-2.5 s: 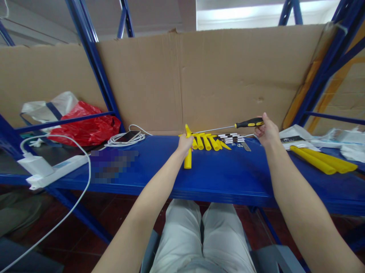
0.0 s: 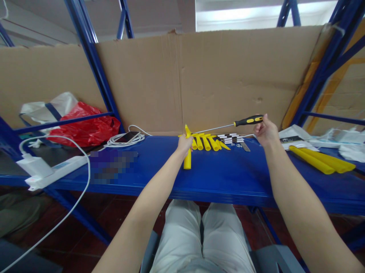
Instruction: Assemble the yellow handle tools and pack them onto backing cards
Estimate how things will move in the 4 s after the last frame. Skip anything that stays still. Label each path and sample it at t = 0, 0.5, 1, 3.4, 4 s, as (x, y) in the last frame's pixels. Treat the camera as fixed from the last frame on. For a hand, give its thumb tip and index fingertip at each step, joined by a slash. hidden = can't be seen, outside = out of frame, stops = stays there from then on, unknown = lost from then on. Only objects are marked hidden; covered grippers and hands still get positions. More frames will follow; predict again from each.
right hand: (263, 109)/(258, 116) (263, 110)/(264, 123) unknown

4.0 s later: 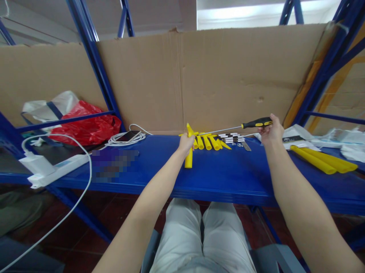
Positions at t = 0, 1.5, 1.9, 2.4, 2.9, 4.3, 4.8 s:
black and yellow screwdriver: (240, 127) (219, 143) (219, 152) (230, 152) hidden (235, 151) (235, 151)
yellow T-shaped scraper handle: (189, 147) (190, 146) (190, 146) (191, 147) (187, 140) stops
left hand: (194, 137)/(195, 135) (195, 137)/(195, 134) (196, 137)/(196, 134) (198, 138)/(197, 135) (200, 147)/(204, 135) (206, 152)/(212, 143) (206, 152)/(213, 144)
right hand: (270, 114)/(271, 122) (235, 135)/(236, 138) (232, 156)/(234, 148) (246, 158)/(246, 153) unknown

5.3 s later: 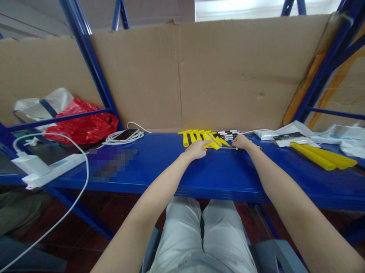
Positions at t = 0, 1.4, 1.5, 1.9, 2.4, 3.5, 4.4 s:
yellow T-shaped scraper handle: (206, 138) (207, 139) (207, 138) (206, 139) (206, 139) (208, 139) (202, 148)
left hand: (205, 149)/(211, 141) (205, 147)/(212, 137) (205, 147)/(212, 137) (204, 145)/(210, 135) (203, 145)/(207, 134) (203, 145)/(213, 136) (208, 143)/(205, 130)
right hand: (232, 144)/(231, 143) (215, 140)/(214, 142) (214, 140)/(214, 142) (214, 138)/(214, 140) (211, 140)/(211, 136) (215, 137)/(212, 135) (242, 141)/(240, 143)

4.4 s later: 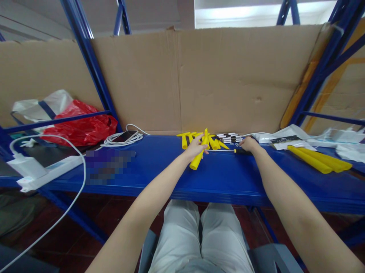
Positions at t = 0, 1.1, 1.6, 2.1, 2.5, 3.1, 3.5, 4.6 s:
left hand: (207, 145)/(204, 133) (209, 147)/(207, 134) (209, 147)/(207, 134) (209, 147)/(207, 134) (209, 148)/(207, 134) (211, 147)/(207, 135) (212, 148)/(210, 138) (212, 149)/(210, 137)

